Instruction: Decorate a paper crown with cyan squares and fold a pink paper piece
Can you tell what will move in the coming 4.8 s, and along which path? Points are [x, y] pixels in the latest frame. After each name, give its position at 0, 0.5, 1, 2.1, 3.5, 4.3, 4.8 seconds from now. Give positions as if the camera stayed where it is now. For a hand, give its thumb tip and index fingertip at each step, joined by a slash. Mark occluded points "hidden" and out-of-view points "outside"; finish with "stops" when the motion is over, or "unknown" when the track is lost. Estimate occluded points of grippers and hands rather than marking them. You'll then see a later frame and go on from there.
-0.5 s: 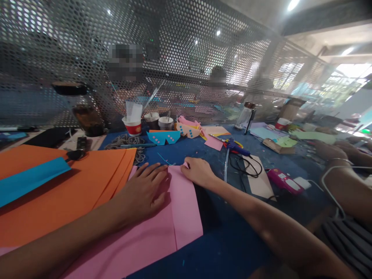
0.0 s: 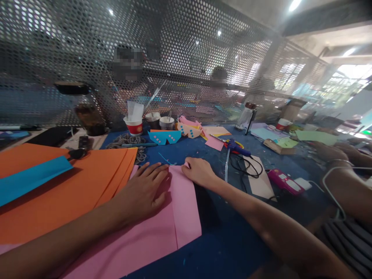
pink paper folded into a triangle: [145, 235] [140, 230] [146, 233] [148, 250] [148, 251] [147, 253] [135, 256]
pink rectangular paper strip: [185, 205] [186, 207] [189, 209] [196, 235] [196, 236] [195, 238] [186, 239]
left hand: [165, 191]/[170, 175] [163, 164]/[162, 164] [163, 167]/[159, 171] [168, 180]/[165, 185] stops
right hand: [184, 166]/[186, 170] [180, 159]/[190, 165] [177, 162]/[187, 168] [171, 179]/[170, 181] [172, 181]/[171, 184] stops

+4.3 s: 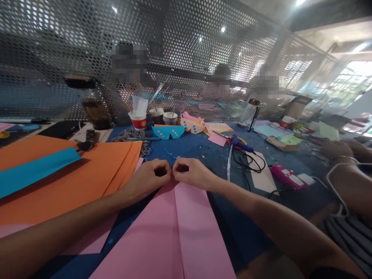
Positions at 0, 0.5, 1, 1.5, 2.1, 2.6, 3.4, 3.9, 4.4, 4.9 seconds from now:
pink paper folded into a triangle: [152, 238] [142, 239] [142, 234] [147, 230] [150, 231] [152, 228] [152, 224] stops
pink rectangular paper strip: [198, 226] [189, 227] [191, 217] [195, 212] [190, 213] [194, 208] [193, 202] stops
left hand: [170, 175]/[169, 179] [171, 174]/[170, 178] [167, 165]/[166, 170] [168, 175]/[173, 176] [166, 180]/[175, 175] [169, 179]/[175, 176] [176, 181]/[178, 176] [176, 181]/[178, 175] [175, 181]/[177, 172] [175, 181]/[176, 172]
right hand: [175, 176]/[176, 176] [177, 174]/[177, 175] [177, 164]/[181, 167] [184, 163]/[188, 165] [190, 167]/[184, 166] [189, 162]/[188, 157] [195, 172]/[184, 170] [196, 173]/[186, 174] [196, 174]/[188, 174] [193, 179]/[188, 173]

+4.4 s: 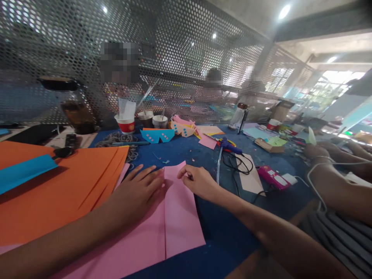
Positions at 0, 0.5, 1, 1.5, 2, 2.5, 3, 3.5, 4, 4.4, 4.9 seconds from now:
pink paper folded into a triangle: [138, 235] [139, 233] [144, 229] [144, 228] [144, 228] [152, 201] [153, 199] [153, 199] [153, 198] [156, 187] [156, 186]
pink rectangular paper strip: [181, 209] [181, 206] [184, 199] [183, 199] [183, 199] [186, 185] [186, 185] [187, 184] [187, 185] [188, 179] [188, 179]
left hand: [163, 187]/[166, 178] [163, 187]/[165, 177] [162, 190]/[167, 182] [161, 192]/[167, 182] [163, 193]/[168, 183] [162, 195]/[169, 180] [162, 200]/[172, 189] [164, 203]/[171, 188] [164, 205]/[172, 189] [166, 212]/[174, 191] [166, 219]/[174, 192]
right hand: [186, 178]/[177, 179] [182, 183]/[177, 177] [186, 177]/[181, 173] [187, 180]/[181, 179] [190, 185]/[182, 187] [189, 173]/[184, 173] [188, 180]/[184, 180] [186, 184]/[182, 181] [190, 189]/[184, 189] [191, 183]/[185, 184] [189, 189]/[183, 187]

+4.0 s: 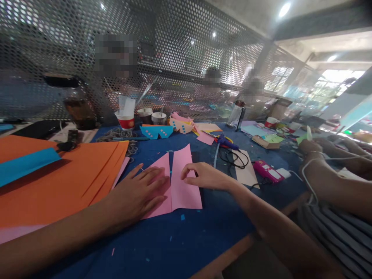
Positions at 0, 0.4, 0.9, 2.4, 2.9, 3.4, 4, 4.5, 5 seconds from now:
pink paper folded into a triangle: [152, 189] [155, 179] [155, 178] [153, 179] [153, 179] [152, 179] [149, 191] [152, 183] [150, 182]
pink rectangular paper strip: [185, 177] [186, 172] [186, 172] [187, 175] [188, 174] [187, 165] [178, 168] [213, 118] [209, 121]
left hand: [163, 196]/[170, 182] [165, 202]/[172, 183] [164, 208]/[172, 184] [152, 240]/[175, 196] [150, 243]/[174, 200] [165, 198]/[171, 174] [160, 178]/[160, 167] [161, 189]/[168, 184] [160, 193]/[169, 188]
right hand: [187, 181]/[181, 181] [188, 176]/[183, 177] [186, 181]/[181, 179] [192, 188]/[183, 187] [197, 185]/[187, 187] [191, 170]/[186, 172] [188, 157]/[183, 156] [217, 112]/[217, 112] unknown

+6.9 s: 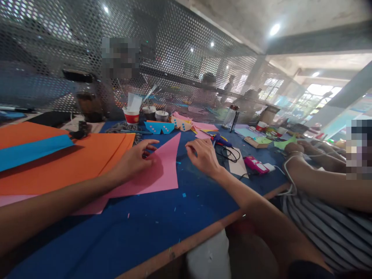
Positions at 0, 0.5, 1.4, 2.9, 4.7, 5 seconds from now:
pink paper folded into a triangle: [157, 170] [152, 158] [162, 144] [161, 161] stops
left hand: [155, 160]/[159, 145] [157, 142]/[153, 143] [160, 152]/[154, 155] [142, 174]/[144, 176] [143, 171]/[136, 177] [142, 172]/[134, 178]
right hand: [187, 147]/[185, 150] [173, 149]/[177, 142] [180, 144]/[184, 131] [177, 171]/[177, 172] [180, 169]/[183, 171] [180, 170]/[183, 172]

